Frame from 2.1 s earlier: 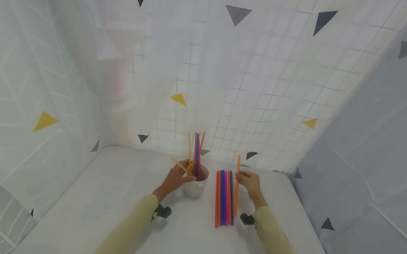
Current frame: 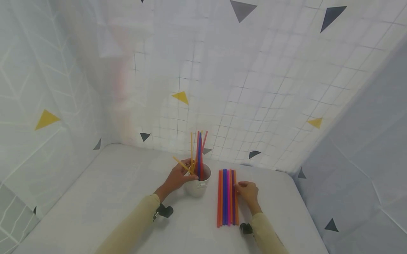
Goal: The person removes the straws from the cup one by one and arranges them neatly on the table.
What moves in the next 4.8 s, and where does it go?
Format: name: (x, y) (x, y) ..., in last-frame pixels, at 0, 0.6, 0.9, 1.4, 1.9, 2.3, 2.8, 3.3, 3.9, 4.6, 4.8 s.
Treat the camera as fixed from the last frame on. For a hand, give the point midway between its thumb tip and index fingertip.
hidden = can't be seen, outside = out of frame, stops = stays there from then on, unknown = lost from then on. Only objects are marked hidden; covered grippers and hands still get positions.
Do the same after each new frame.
red straw: (202, 156) (202, 156) (202, 156) (202, 156) (202, 156) (202, 156) (202, 156) (201, 156) (201, 156) (206, 151) (208, 149)
right hand: (242, 185) (242, 185) (243, 180) (236, 168) (222, 158) (211, 156) (207, 155) (204, 157) (205, 156) (209, 151) (211, 148)

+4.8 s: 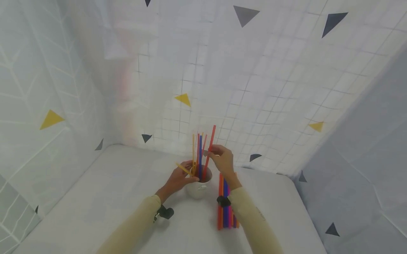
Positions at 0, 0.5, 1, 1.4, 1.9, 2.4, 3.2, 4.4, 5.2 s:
red straw: (210, 151) (221, 146) (237, 151) (242, 168) (244, 185) (243, 195) (242, 198) stops
right hand: (213, 150) (226, 141) (243, 144) (248, 158) (248, 175) (247, 184) (246, 189) (245, 190) (243, 177)

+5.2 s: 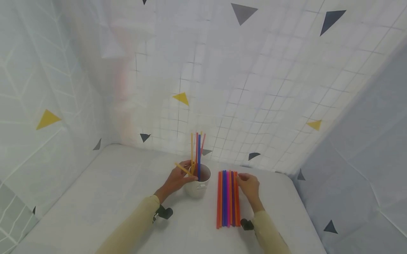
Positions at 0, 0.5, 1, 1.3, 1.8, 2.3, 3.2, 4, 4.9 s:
blue straw: (199, 157) (199, 157) (199, 157) (199, 157) (199, 158) (198, 157) (200, 157) (215, 151) (238, 158)
right hand: (241, 176) (229, 164) (215, 157) (209, 156) (204, 159) (202, 161) (204, 160) (219, 149) (244, 155)

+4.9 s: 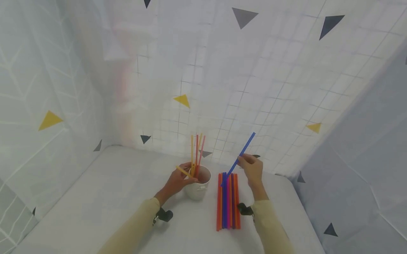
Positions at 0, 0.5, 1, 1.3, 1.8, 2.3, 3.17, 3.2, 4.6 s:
blue straw: (238, 159) (242, 174) (242, 185) (243, 191) (243, 196) (242, 199) (241, 201) (241, 201) (240, 196)
right hand: (244, 157) (248, 168) (247, 178) (248, 183) (247, 189) (246, 191) (245, 193) (246, 193) (210, 169)

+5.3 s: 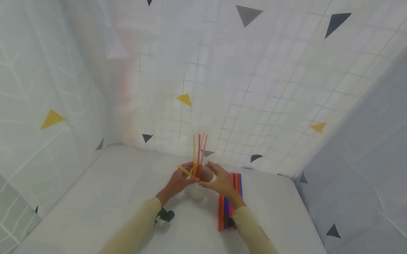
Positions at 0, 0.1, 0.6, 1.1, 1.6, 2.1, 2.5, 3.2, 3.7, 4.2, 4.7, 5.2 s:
yellow straw: (189, 174) (189, 174) (189, 174) (189, 174) (190, 173) (188, 175) (188, 172) (184, 156) (179, 142) (173, 150) (174, 167) (168, 179)
left hand: (201, 171) (201, 171) (202, 171) (195, 171) (197, 173) (197, 174) (197, 172) (192, 156) (186, 141) (179, 141) (180, 158) (176, 165)

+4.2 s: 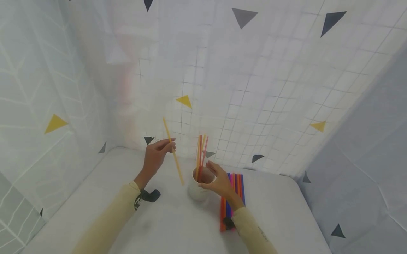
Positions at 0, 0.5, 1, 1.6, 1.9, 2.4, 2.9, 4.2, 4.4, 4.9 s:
yellow straw: (174, 150) (175, 168) (170, 180) (168, 186) (168, 188) (167, 190) stops
left hand: (179, 142) (181, 158) (177, 166) (176, 173) (177, 176) (176, 178) (176, 178) (171, 179) (171, 179) (177, 166)

